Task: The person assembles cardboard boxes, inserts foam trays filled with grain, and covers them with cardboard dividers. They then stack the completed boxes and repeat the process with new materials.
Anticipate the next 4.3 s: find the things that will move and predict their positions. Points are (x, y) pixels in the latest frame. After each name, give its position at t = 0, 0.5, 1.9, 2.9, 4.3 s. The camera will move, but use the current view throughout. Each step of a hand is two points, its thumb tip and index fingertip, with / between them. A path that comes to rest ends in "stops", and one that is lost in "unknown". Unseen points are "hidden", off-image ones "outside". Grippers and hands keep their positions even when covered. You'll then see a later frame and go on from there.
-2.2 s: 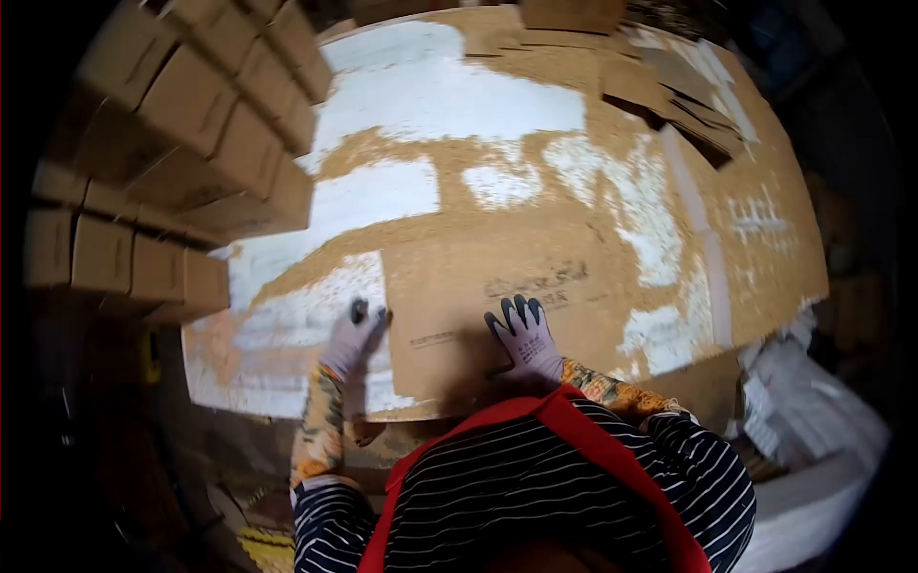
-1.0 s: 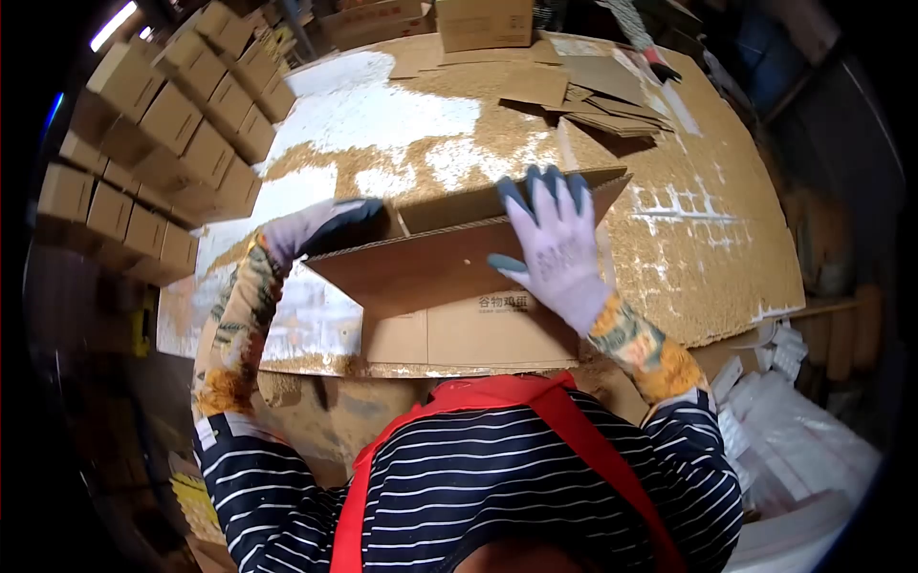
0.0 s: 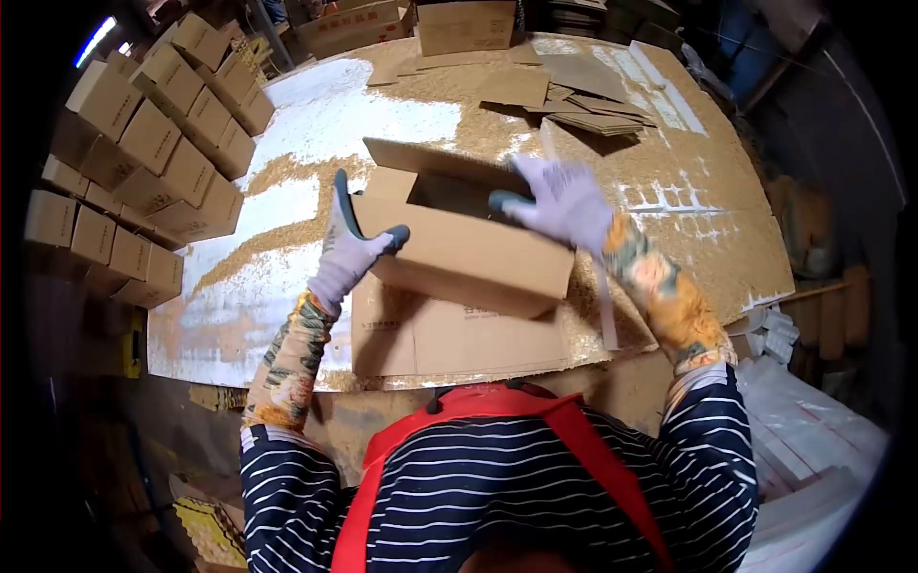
printed cardboard box: (462, 236) (469, 248) (469, 248) (458, 285) (485, 236)
white foam tray of grain: hidden hidden (630, 269) (449, 223) (510, 253)
left hand: (403, 236)/(348, 175) (399, 203)/(360, 229) (374, 214)/(382, 162) (367, 197)/(372, 179) (463, 280)/(495, 231)
right hand: (506, 199)/(524, 159) (561, 243)/(576, 212) (623, 289)/(659, 241) (479, 252)/(434, 182) (637, 310)/(674, 275)

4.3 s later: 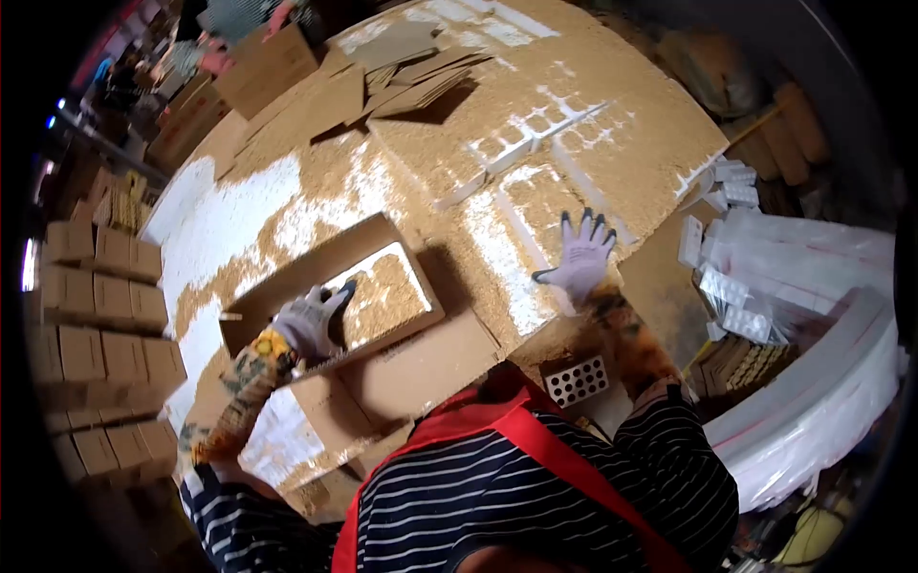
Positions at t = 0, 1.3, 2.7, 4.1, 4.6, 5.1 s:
printed cardboard box: (337, 298) (285, 360) (260, 349) (262, 378) (254, 373) (248, 360)
white foam tray of grain: (552, 229) (337, 290) (311, 164) stops
brown cardboard divider: hidden hidden (344, 211) (341, 226) (336, 256) (391, 287)
left hand: (340, 351)/(345, 286) (233, 337)/(240, 324) (237, 345)/(226, 336) (231, 344)/(231, 332) (232, 347)/(230, 334) (255, 365)/(251, 339)
right hand: (541, 274)/(565, 215) (349, 344)/(302, 320) (238, 276)/(202, 261) (283, 294)/(277, 287) (278, 316)/(277, 307) (323, 361)/(289, 321)

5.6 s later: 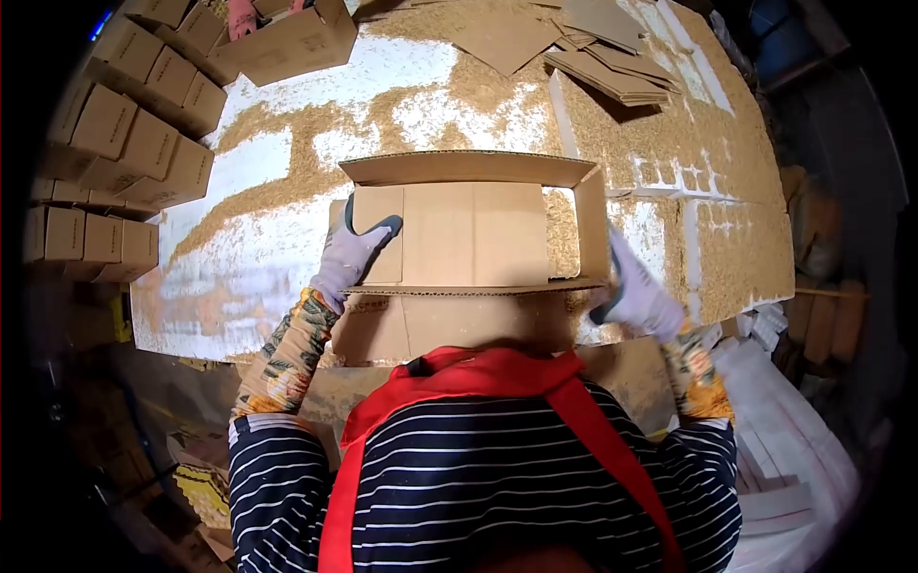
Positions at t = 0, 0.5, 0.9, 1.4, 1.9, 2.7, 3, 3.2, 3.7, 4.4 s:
printed cardboard box: (473, 229) (467, 235) (470, 193) (208, 275) (363, 104) (401, 90) stops
printed cardboard box: (452, 324) (452, 324) (452, 324) (452, 324) (452, 324) (432, 277) (414, 239) (418, 234) (457, 257) (473, 225)
left hand: (392, 223)/(370, 196) (398, 246)/(367, 194) (360, 234)/(372, 235) (200, 355)/(199, 339) (289, 167)/(306, 167) (344, 361)/(345, 320) (306, 230)/(317, 217) (300, 189)/(300, 166) (422, 294)/(429, 253) (380, 201)/(356, 151)
right hand: (587, 323)/(600, 206) (553, 284)/(560, 232) (552, 243)/(554, 188) (239, 244)/(217, 211) (420, 113)/(443, 66) (483, 316)/(474, 292) (460, 224)/(446, 165) (481, 264)/(479, 198) (567, 311)/(532, 254) (542, 274)/(574, 189)

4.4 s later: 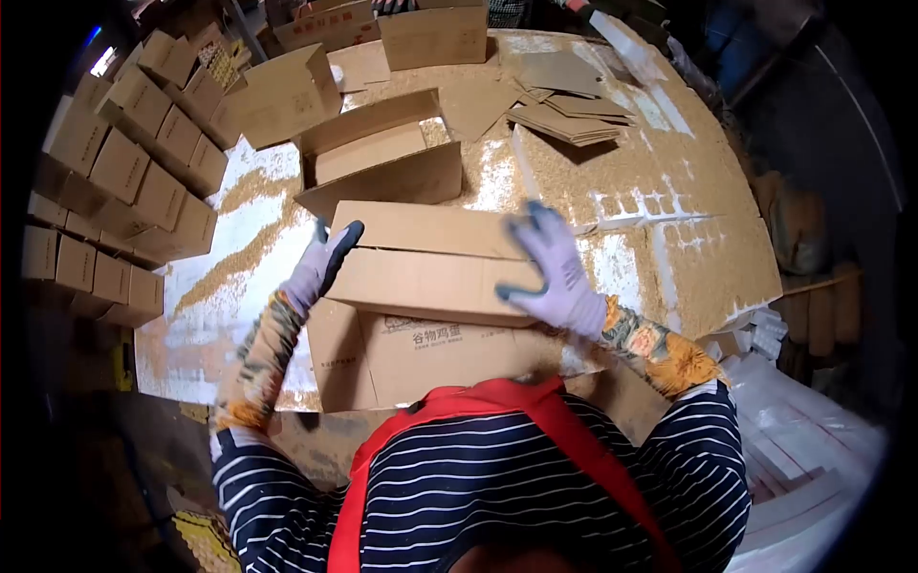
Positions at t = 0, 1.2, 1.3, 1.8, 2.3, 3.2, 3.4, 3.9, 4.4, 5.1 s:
printed cardboard box: (438, 262) (428, 288) (433, 288) (444, 281) (433, 318) (458, 269) (468, 259) (448, 285) (458, 284) (458, 267)
white foam tray of grain: (552, 179) (532, 164) (523, 177) (537, 172) (379, 261) (470, 272) (487, 258) (474, 275) (459, 288) hidden
white foam tray of grain: hidden hidden hidden hidden hidden hidden (621, 240) (605, 224) (593, 171) (450, 275)
left hand: (362, 249)/(342, 209) (329, 297)/(313, 287) (334, 292)/(317, 271) (343, 288)/(321, 261) (339, 299)/(337, 278) (441, 293)/(445, 251) (492, 303)/(503, 248) (493, 307)/(513, 266) (353, 264)/(346, 246) (351, 257)/(348, 241)
right hand: (497, 296)/(516, 221) (517, 197)/(540, 164) (514, 236)/(525, 186) (550, 198)/(545, 138) (466, 319)/(384, 215) (503, 229)/(491, 205) (587, 187)/(598, 175) (580, 209)/(613, 178) (646, 236)/(628, 120) (474, 308)/(433, 266)

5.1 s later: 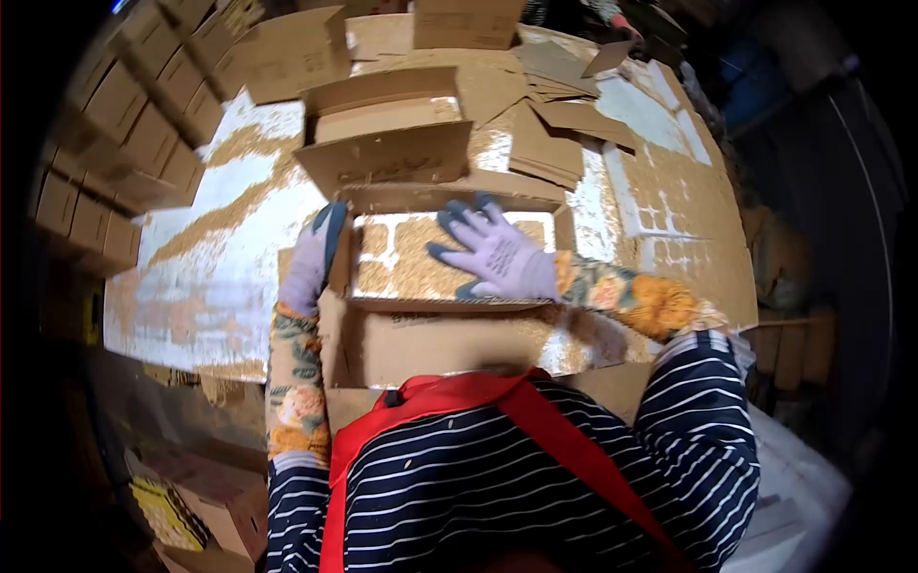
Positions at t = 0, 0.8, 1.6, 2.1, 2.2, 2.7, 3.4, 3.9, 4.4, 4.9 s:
printed cardboard box: (452, 251) (451, 254) (451, 254) (451, 254) (451, 254) (451, 254) (435, 252) (428, 257) (435, 252) (439, 254)
grey-brown cardboard divider: hidden (540, 198) (442, 186) (422, 242) (420, 220) (427, 197) (411, 237) (404, 225) (407, 224) (404, 215)
left hand: (346, 226)/(345, 208) (521, 284)/(540, 252) (347, 207)/(342, 176) (408, 306)/(356, 232) (388, 276)/(347, 210) (366, 231)/(313, 182) (339, 270)/(321, 222) (339, 279)/(336, 237) (421, 327)/(406, 275) (420, 326)/(406, 284)
right hand: (468, 295)/(432, 246) (565, 199)/(578, 191) (554, 249)/(548, 176) (541, 229)/(529, 201) (538, 238)/(525, 208) (511, 207)/(520, 195) (503, 252)/(516, 242) (480, 247)/(485, 232) (482, 235)/(489, 225) (472, 214)/(469, 205)

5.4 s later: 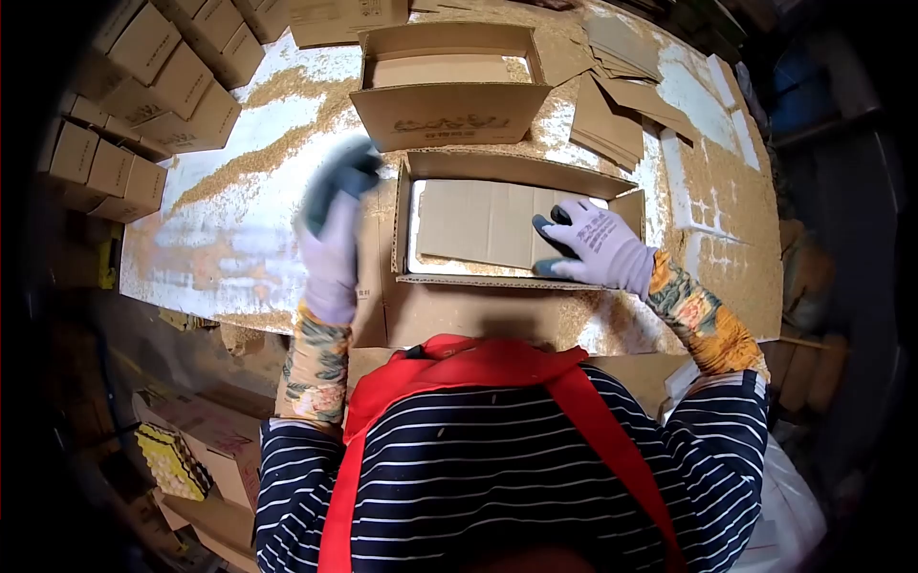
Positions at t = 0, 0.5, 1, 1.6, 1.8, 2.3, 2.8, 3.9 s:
printed cardboard box: (516, 222) (525, 225) (522, 199) (653, 29) outside (453, 11) (440, 17) (442, 19)
printed cardboard box: (459, 312) (459, 312) (459, 312) (459, 312) (459, 312) (459, 312) (459, 312) (556, 263)
grey-brown cardboard divider: (495, 225) (547, 212) (547, 212) (547, 212) (547, 212) (547, 212) hidden hidden
left hand: (383, 194)/(374, 146) (451, 233)/(432, 197) (413, 213)/(409, 191) outside outside (366, 91)/(348, 76) (389, 156)/(348, 127) (498, 226)/(506, 195)
right hand: (552, 265)/(550, 227) (667, 215)/(672, 156) (594, 277)/(599, 229) (701, 146)/(721, 123) (624, 94)/(644, 76) (546, 39)/(549, 20) (541, 46)/(572, 11) (614, 241)/(647, 177)

